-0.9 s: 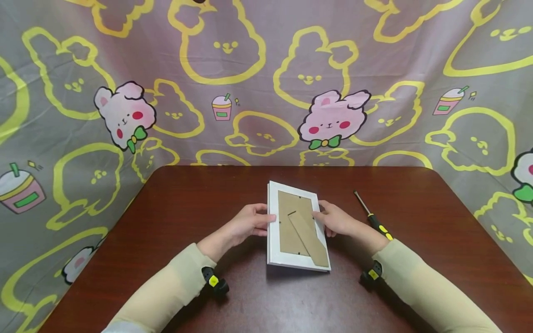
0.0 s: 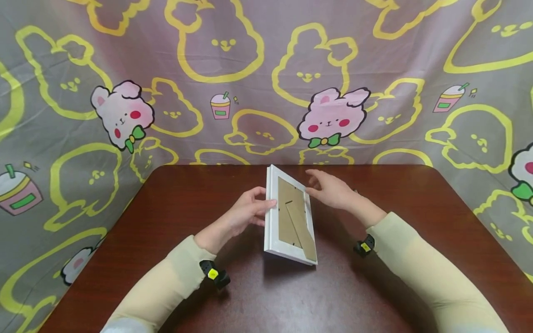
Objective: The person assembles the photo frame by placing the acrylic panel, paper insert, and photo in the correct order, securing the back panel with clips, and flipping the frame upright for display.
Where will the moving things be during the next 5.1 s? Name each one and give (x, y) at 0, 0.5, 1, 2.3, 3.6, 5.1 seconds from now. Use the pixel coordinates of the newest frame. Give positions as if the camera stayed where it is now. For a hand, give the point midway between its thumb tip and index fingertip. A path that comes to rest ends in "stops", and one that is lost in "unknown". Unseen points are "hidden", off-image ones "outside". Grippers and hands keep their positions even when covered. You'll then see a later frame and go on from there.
white photo frame: (290, 216) (284, 219) (283, 225) (277, 221) (288, 212) (295, 216)
left hand: (274, 201) (277, 200) (282, 204) (279, 202) (266, 216) (269, 215)
right hand: (305, 183) (282, 172) (278, 180) (296, 179) (316, 179) (318, 185)

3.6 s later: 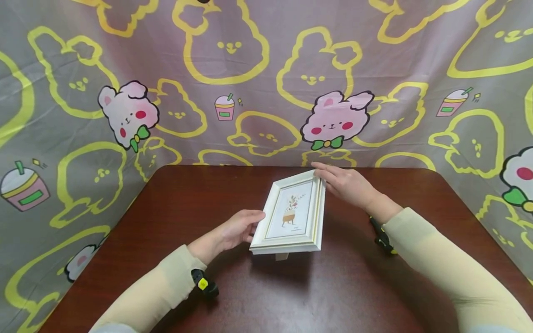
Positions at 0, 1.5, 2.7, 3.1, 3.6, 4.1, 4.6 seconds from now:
white photo frame: (291, 213) (298, 217) (298, 230) (300, 231) stops
left hand: (268, 217) (272, 216) (275, 229) (274, 234) stops
right hand: (319, 181) (321, 187) (318, 199) stops

